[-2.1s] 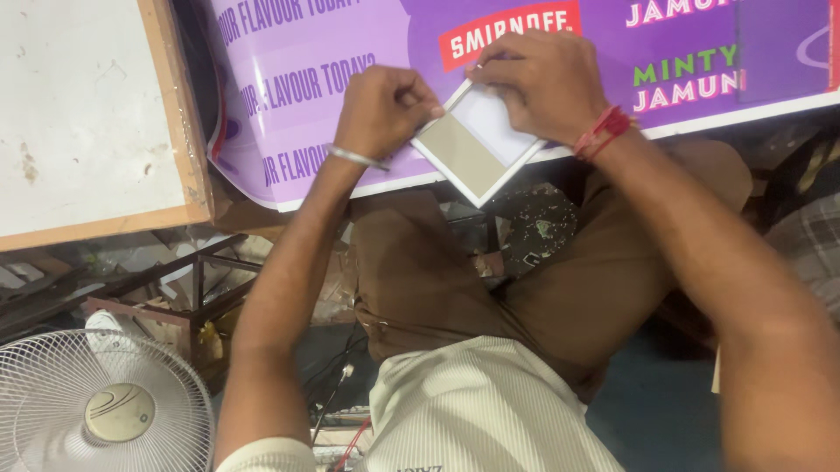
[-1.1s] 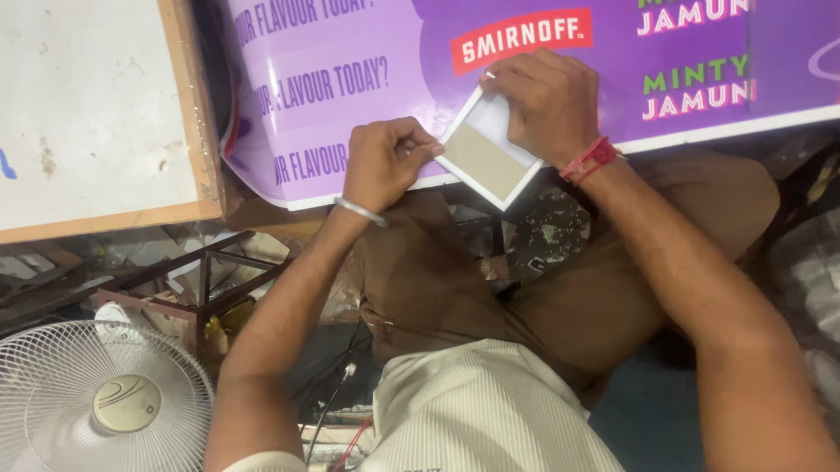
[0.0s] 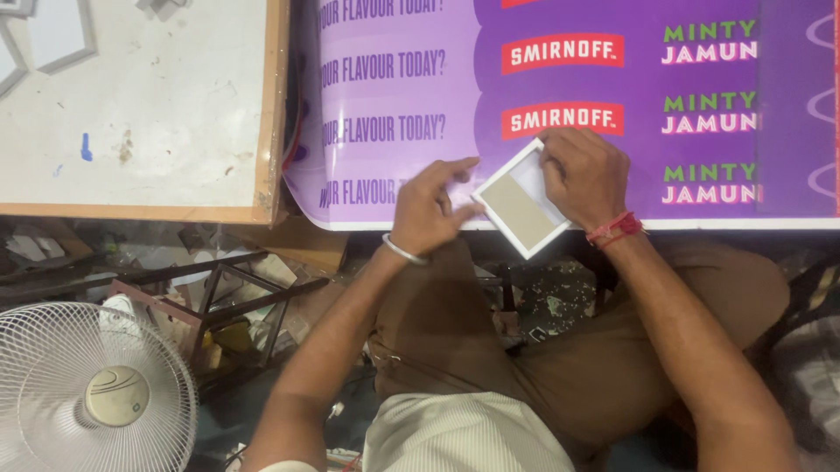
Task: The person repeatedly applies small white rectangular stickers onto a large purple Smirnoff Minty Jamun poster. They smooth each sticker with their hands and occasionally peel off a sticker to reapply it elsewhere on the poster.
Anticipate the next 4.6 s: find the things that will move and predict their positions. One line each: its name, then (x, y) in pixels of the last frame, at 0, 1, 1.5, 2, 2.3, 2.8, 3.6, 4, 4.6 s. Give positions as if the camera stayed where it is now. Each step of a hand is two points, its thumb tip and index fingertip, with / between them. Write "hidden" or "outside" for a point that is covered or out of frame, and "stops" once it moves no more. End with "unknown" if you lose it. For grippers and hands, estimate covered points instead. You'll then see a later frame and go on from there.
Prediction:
white-edged square cardboard tray: (532, 197) (499, 229) hidden hidden hidden hidden hidden hidden hidden
white-edged square cardboard tray: hidden (632, 84) (608, 109) (531, 196) (536, 191) (521, 191) (530, 202) (524, 198) (519, 154)
left hand: (483, 208)/(481, 173) (474, 199)/(467, 198) (478, 195)/(472, 199) (500, 186)/(489, 136) (518, 186)/(529, 138) (518, 163)/(504, 150) (548, 239)/(500, 171) (569, 239)/(516, 152) (501, 209)/(452, 149)
right hand: (555, 155)/(548, 158) (538, 161)/(525, 148) (575, 175)/(580, 121) (545, 206)/(538, 165) (551, 164)/(548, 142) (544, 191)/(549, 145) (550, 180)/(544, 148) (558, 178)/(547, 156) (547, 214)/(560, 200)

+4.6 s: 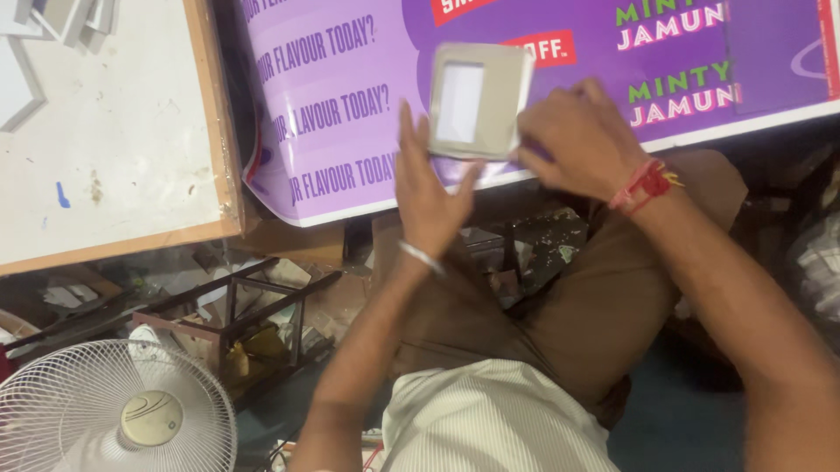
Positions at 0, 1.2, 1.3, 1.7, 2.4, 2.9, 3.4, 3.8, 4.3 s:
white-edged square cardboard tray: (479, 102) (501, 142) (505, 143) (485, 146) (491, 151) (482, 155) (482, 152) (484, 153) (489, 145)
left hand: (471, 164)/(404, 112) (527, 159)/(474, 88) (498, 153)/(456, 95) (459, 138)/(411, 66) (444, 121)/(415, 78) (458, 91)/(454, 94) (435, 152)/(427, 154) (445, 136)/(432, 139) (435, 192)/(426, 151)
right hand: (521, 159)/(532, 141) (544, 188)/(515, 90) (536, 194)/(513, 94) (487, 217)/(525, 109) (496, 210)/(529, 117) (496, 211)/(525, 116) (494, 208)/(518, 115) (490, 203)/(521, 114) (490, 202)/(529, 116)

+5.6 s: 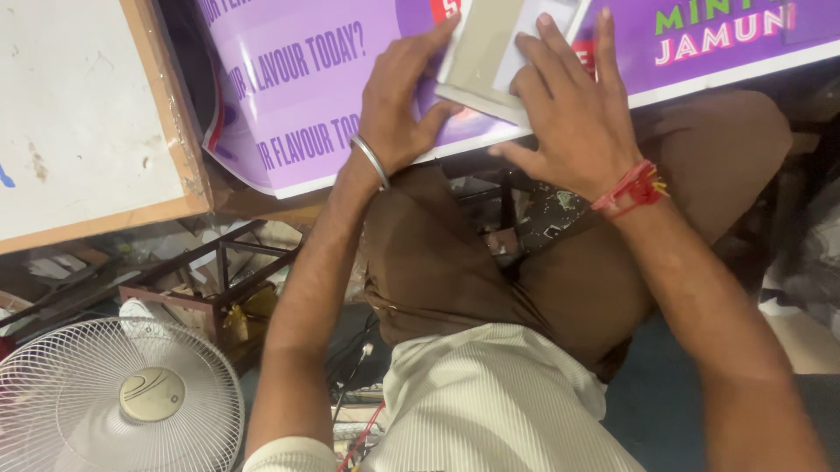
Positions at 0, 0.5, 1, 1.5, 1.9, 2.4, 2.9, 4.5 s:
white-edged square cardboard tray: (509, 50) (504, 69) (503, 58) (499, 53) (500, 54) (509, 48) (513, 48) hidden
left hand: (460, 107)/(450, 21) (469, 123)/(477, 82) (481, 119)/(474, 85) (474, 105)/(467, 66) (456, 101)/(402, 26) (465, 77)/(442, 34) (512, 92)/(498, 55) outside
right hand: (496, 152)/(523, 89) (512, 121)/(518, 97) (502, 120)/(513, 112) (507, 112)/(511, 109) (510, 118)/(510, 111) (520, 105)/(502, 101) (539, 89)/(510, 73) (610, 14)/(619, 2)

